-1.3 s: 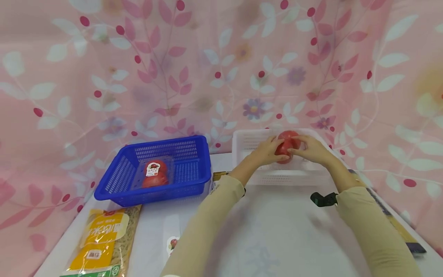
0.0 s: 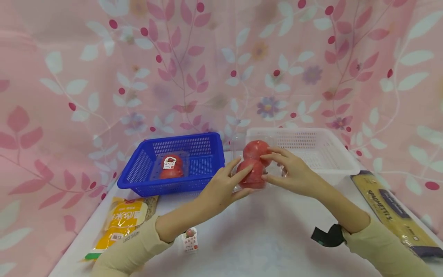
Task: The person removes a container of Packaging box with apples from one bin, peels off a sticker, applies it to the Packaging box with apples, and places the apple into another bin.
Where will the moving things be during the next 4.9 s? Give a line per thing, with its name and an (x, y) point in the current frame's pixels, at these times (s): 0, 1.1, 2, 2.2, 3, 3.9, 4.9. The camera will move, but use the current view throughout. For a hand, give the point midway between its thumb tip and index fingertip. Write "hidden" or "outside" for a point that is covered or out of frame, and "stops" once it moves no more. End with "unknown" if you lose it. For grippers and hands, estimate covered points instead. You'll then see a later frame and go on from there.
clear plastic box of apples: (254, 163) (230, 219) (233, 220) stops
apple label sticker: (190, 239) (190, 239) (190, 239) (190, 239) (190, 239) (192, 238) (218, 201)
white sticker backing strip: (189, 233) (189, 233) (189, 233) (189, 233) (189, 233) (191, 229) (214, 198)
left hand: (252, 180) (227, 244) (229, 246) (228, 245) (187, 230) (194, 235) (214, 201)
right hand: (261, 170) (240, 229) (241, 231) (242, 231) (242, 227) (240, 227) (228, 203)

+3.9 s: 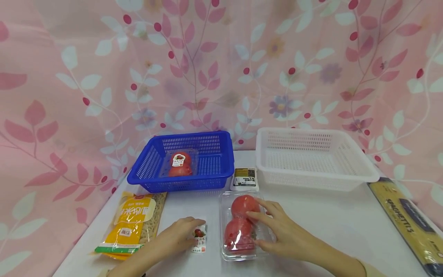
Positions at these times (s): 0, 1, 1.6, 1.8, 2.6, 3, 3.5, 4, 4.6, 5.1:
apple label sticker: (199, 239) (228, 205) (236, 217) (237, 216) (237, 225) (237, 229) (234, 225) (235, 222) (240, 218) (244, 214)
white sticker backing strip: (199, 230) (224, 202) (233, 210) (234, 209) (232, 206) (231, 204) (218, 205) (196, 196) (198, 237) (191, 239)
left hand: (201, 235) (224, 203) (237, 210) (239, 210) (238, 212) (234, 216) (216, 213) (199, 214) (196, 230) (188, 234)
right hand: (249, 231) (238, 206) (236, 205) (236, 206) (237, 213) (238, 215) (239, 218) (240, 218) (245, 214) (250, 207)

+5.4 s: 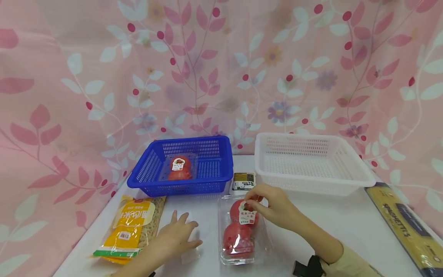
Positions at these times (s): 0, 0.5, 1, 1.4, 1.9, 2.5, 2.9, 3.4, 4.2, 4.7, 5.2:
left hand: (197, 237) (223, 223) (235, 229) (241, 238) (241, 239) (241, 237) (242, 242) (238, 243) (226, 234) (229, 233) (238, 239)
right hand: (246, 204) (242, 204) (239, 205) (237, 207) (237, 207) (236, 210) (239, 215) (240, 217) (250, 217) (249, 227) (247, 236)

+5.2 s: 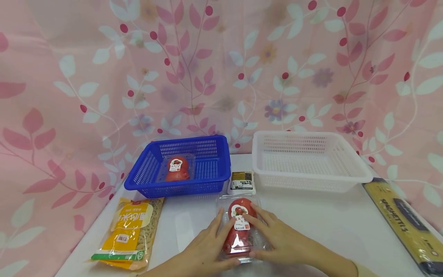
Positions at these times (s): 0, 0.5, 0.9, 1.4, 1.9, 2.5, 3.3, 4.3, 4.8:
clear plastic box of apples: (239, 228) (240, 227) (240, 227) (240, 227) (239, 226) (238, 224) (230, 205) (213, 171) (205, 154)
apple label sticker: (240, 218) (240, 217) (239, 217) (240, 217) (239, 215) (237, 213) (229, 194) (213, 162) (204, 145)
right hand: (245, 235) (243, 237) (243, 238) (243, 239) (242, 238) (241, 237) (235, 219) (217, 182) (206, 163)

